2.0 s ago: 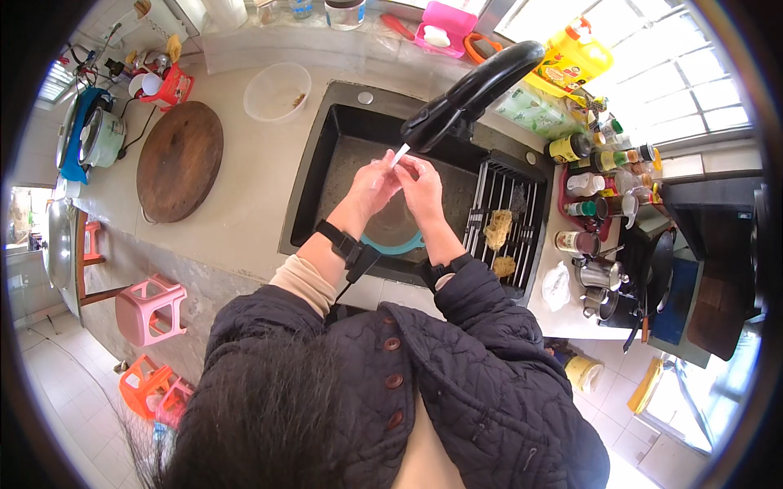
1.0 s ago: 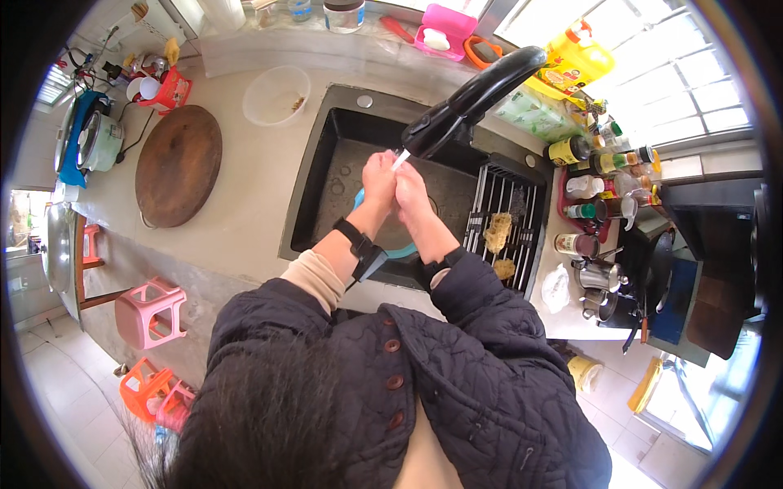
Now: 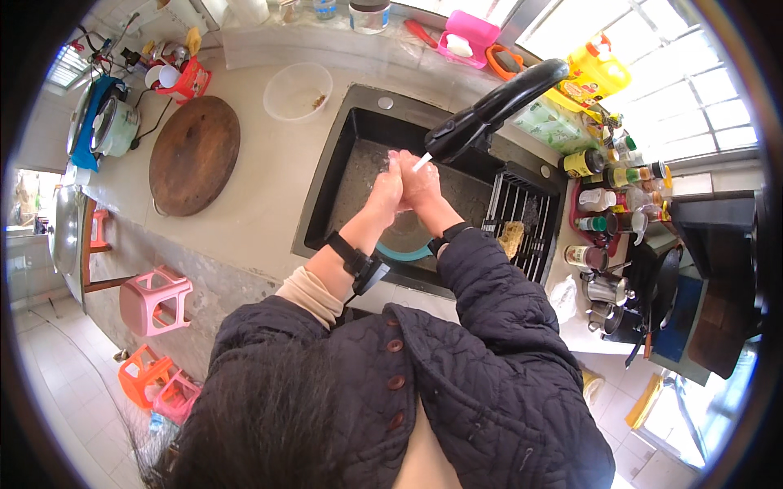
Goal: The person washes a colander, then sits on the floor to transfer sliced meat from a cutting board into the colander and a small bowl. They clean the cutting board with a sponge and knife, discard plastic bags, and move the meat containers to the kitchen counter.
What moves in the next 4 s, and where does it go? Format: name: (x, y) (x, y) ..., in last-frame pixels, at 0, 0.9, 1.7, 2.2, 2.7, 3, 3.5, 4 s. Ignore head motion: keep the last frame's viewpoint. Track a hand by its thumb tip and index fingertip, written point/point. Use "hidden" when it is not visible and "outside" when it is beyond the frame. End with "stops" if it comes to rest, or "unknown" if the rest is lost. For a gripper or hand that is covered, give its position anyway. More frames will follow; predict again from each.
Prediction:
black faucet lever: (485, 143) (485, 143) (485, 143) (485, 143) (485, 143) (485, 143) (485, 143) (497, 153)
left hand: (394, 154)/(413, 175) (425, 176)/(430, 174) (398, 137)/(420, 153) (423, 167)/(425, 164) (382, 154)/(398, 153) (409, 144)/(420, 162) (419, 185)/(406, 203) (381, 221)/(372, 220)
right hand: (389, 158)/(400, 167) (416, 156)/(401, 166) (403, 154)/(398, 148) (420, 154)/(396, 159) (384, 150)/(392, 163) (410, 172)/(410, 158) (495, 153)/(500, 150) (504, 152)/(518, 149)

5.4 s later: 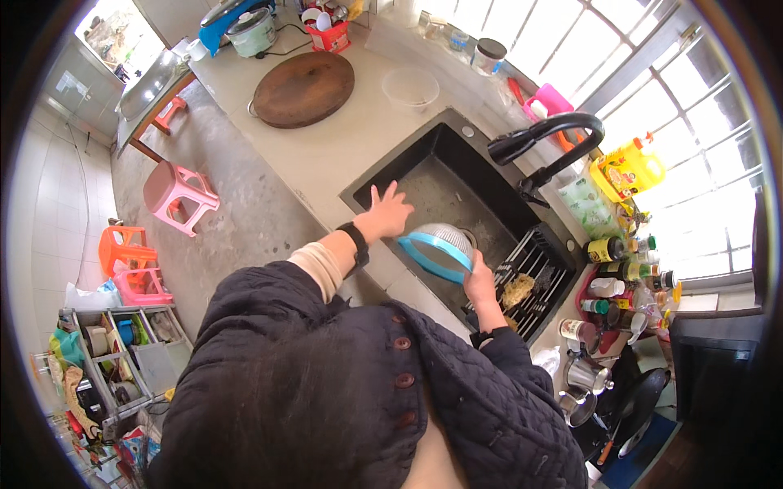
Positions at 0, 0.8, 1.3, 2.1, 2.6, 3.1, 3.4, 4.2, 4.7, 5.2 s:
blue-rimmed plastic colander: (439, 252) (318, 186) (198, 289) (240, 217) (228, 200) (190, 187) (208, 179) (202, 200) (217, 216) (219, 203)
white bowl with red flower pattern: hidden hidden (307, 188) (330, 153) (312, 169) (261, 206) (313, 171) (296, 160) stops
empty steel bowl: hidden hidden hidden (340, 148) (318, 163) (261, 205) (311, 170) (281, 156) (290, 137) hidden
left hand: (403, 221)/(409, 205) (265, 221)/(269, 210) (199, 309)/(191, 305) (239, 242)/(237, 238) (221, 221)/(230, 214) (176, 203)/(188, 193) (201, 195)/(217, 184) (191, 223)/(198, 214) (215, 241)/(214, 236) (212, 228)/(214, 222)
right hand: (472, 270)/(471, 252) (362, 220)/(380, 201) (273, 209)/(280, 215) (342, 165)/(340, 169) (318, 189)/(323, 186) (273, 219)/(284, 215) (316, 196)/(329, 193) (283, 157)/(291, 157) (295, 143)/(296, 145) (291, 168)/(296, 172)

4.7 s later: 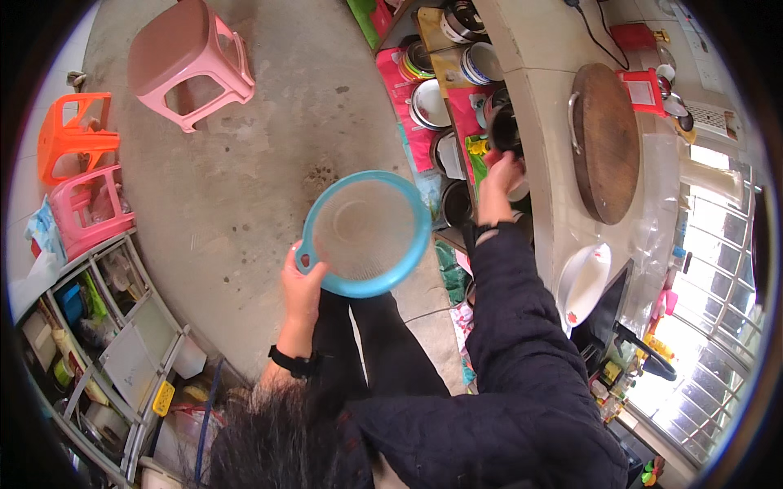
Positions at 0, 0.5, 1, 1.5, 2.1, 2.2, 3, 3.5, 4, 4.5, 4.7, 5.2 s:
blue-rimmed plastic colander: (367, 233) (391, 220) (518, 276) (486, 231) hidden hidden hidden hidden hidden hidden hidden hidden
white bowl with red flower pattern: (584, 285) (584, 285) (572, 271) (593, 231) hidden hidden hidden hidden hidden hidden hidden hidden
left hand: (324, 262)/(314, 240) (340, 250)/(330, 220) (432, 276)/(429, 230) (325, 246)/(339, 177) unknown
right hand: (510, 151)/(507, 152) (485, 180)/(477, 181) (552, 293)/(550, 289) (589, 262)/(584, 253) (67, 80)/(81, 72) unknown

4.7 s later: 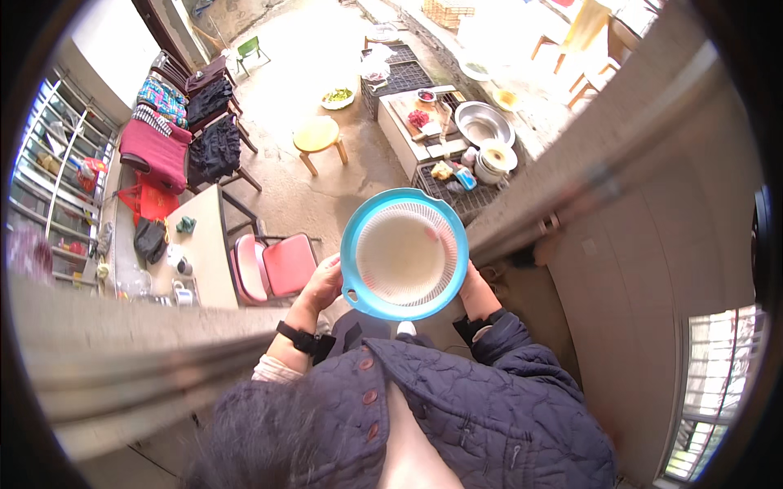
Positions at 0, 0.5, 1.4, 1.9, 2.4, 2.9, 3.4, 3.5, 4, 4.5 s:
blue-rimmed plastic colander: (404, 254) (363, 98) (390, 82) (400, 100) stops
white bowl with red flower pattern: (401, 258) (365, 102) (391, 84) (401, 102) stops
cleaver: (442, 132) (442, 132) (442, 132) (431, 131) (427, 132) (425, 124) (428, 121) (427, 121) (426, 102) (412, 97)
pile of sliced red meat: (418, 120) (418, 120) (418, 120) (418, 120) (418, 120) (422, 119) (424, 118) (424, 118) (421, 97) (407, 98)
left hand: (346, 254)/(360, 253) (342, 110)/(346, 114) (376, 90)/(375, 91) (387, 105)/(387, 108) (392, 126)/(401, 119) (417, 128)/(424, 112) (418, 126)/(426, 114) (417, 126)/(426, 114) (415, 108)/(422, 94) (405, 104)/(409, 99)
right hand: (432, 229)/(412, 230) (394, 95)/(380, 105) (412, 129)/(415, 138) (418, 149)/(428, 151) (421, 144)/(426, 148) (419, 135)/(421, 139) (421, 132)/(422, 136) (421, 132)/(422, 136) (418, 111)/(421, 114) (408, 103)/(412, 107)

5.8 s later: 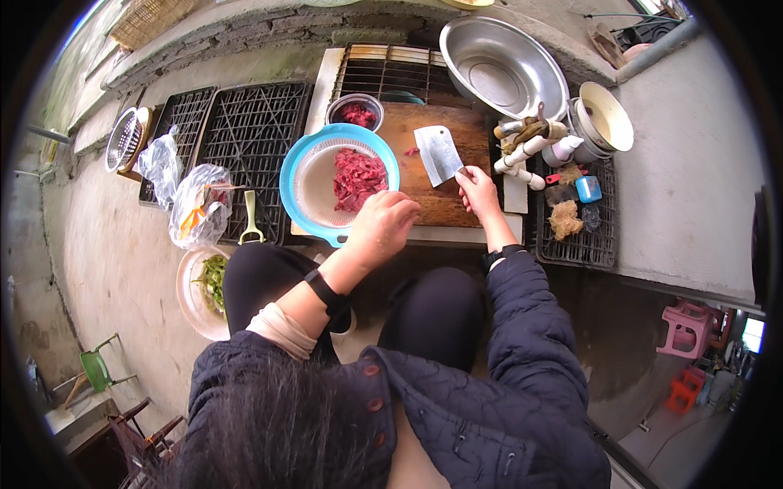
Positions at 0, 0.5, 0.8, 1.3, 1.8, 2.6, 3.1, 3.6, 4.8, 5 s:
cleaver: (439, 156) (430, 165) (449, 172) (367, 245) (339, 294) (414, 203) (429, 218) (445, 233) stops
small steel bowl of meat: (355, 115) (355, 115) (355, 115) (355, 115) (355, 115) (355, 115) (354, 115) (379, 95) (429, 173) (428, 173)
left hand: (413, 217)/(416, 210) (424, 225)/(427, 219) (418, 222)/(421, 216) (386, 199)/(377, 196) (367, 195)/(371, 169) (362, 208)/(344, 200) (308, 202)/(283, 197) (291, 190)/(271, 181) (401, 171)/(396, 157) (402, 172)/(398, 161)
right hand: (457, 175)/(458, 174) (450, 187)/(448, 185) (468, 198)/(463, 198) (431, 188)/(435, 169) (430, 184)/(437, 173) (458, 204)/(461, 186) (381, 131)/(384, 138) (409, 108)/(407, 110) (553, 130)/(556, 116) (514, 144)/(503, 139)

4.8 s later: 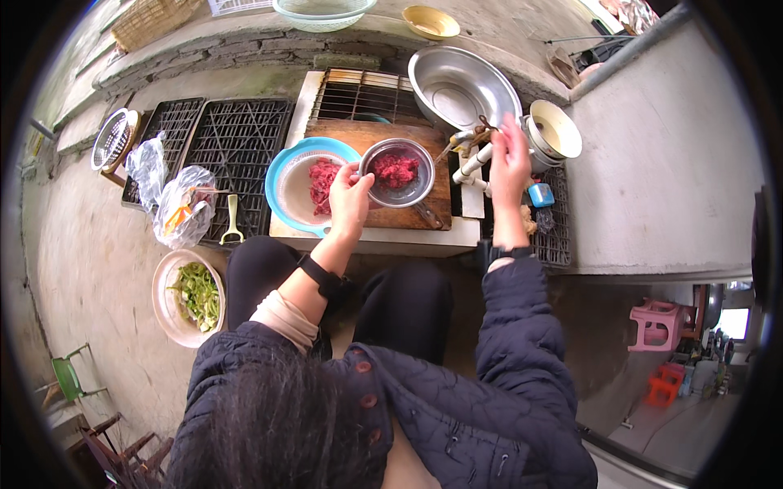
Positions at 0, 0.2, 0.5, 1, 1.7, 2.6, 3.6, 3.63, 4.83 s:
blue-rimmed plastic colander: (316, 185) (316, 185) (316, 185) (316, 185) (316, 185) (319, 186) (269, 131) (264, 128) (238, 118)
white bowl with red flower pattern: (317, 188) (317, 188) (317, 188) (317, 188) (317, 188) (320, 190) (268, 134) (262, 132) (239, 122)
pile of sliced red meat: (327, 186) (327, 186) (327, 186) (327, 186) (327, 186) (337, 189) (278, 132) (271, 130) (251, 121)
small steel bowl of meat: (396, 172) (396, 172) (398, 169) (408, 176) (296, 173) (305, 180) (181, 162) (181, 164) (259, 170)
left hand: (373, 174)/(368, 163) (373, 175)/(370, 168) (377, 175)/(373, 168) (385, 184)/(382, 173) (275, 175)/(271, 164) (281, 183)/(277, 176) (174, 184)/(170, 183) (173, 187)/(169, 185) (246, 202)/(242, 202)
right hand: (500, 137)/(503, 125) (470, 154)/(460, 151) (438, 147)/(423, 141) (428, 162)/(408, 158) (476, 114)/(482, 116) (364, 193)/(363, 198) (299, 152)/(303, 146) (288, 147)/(292, 141) (481, 220)/(479, 211)

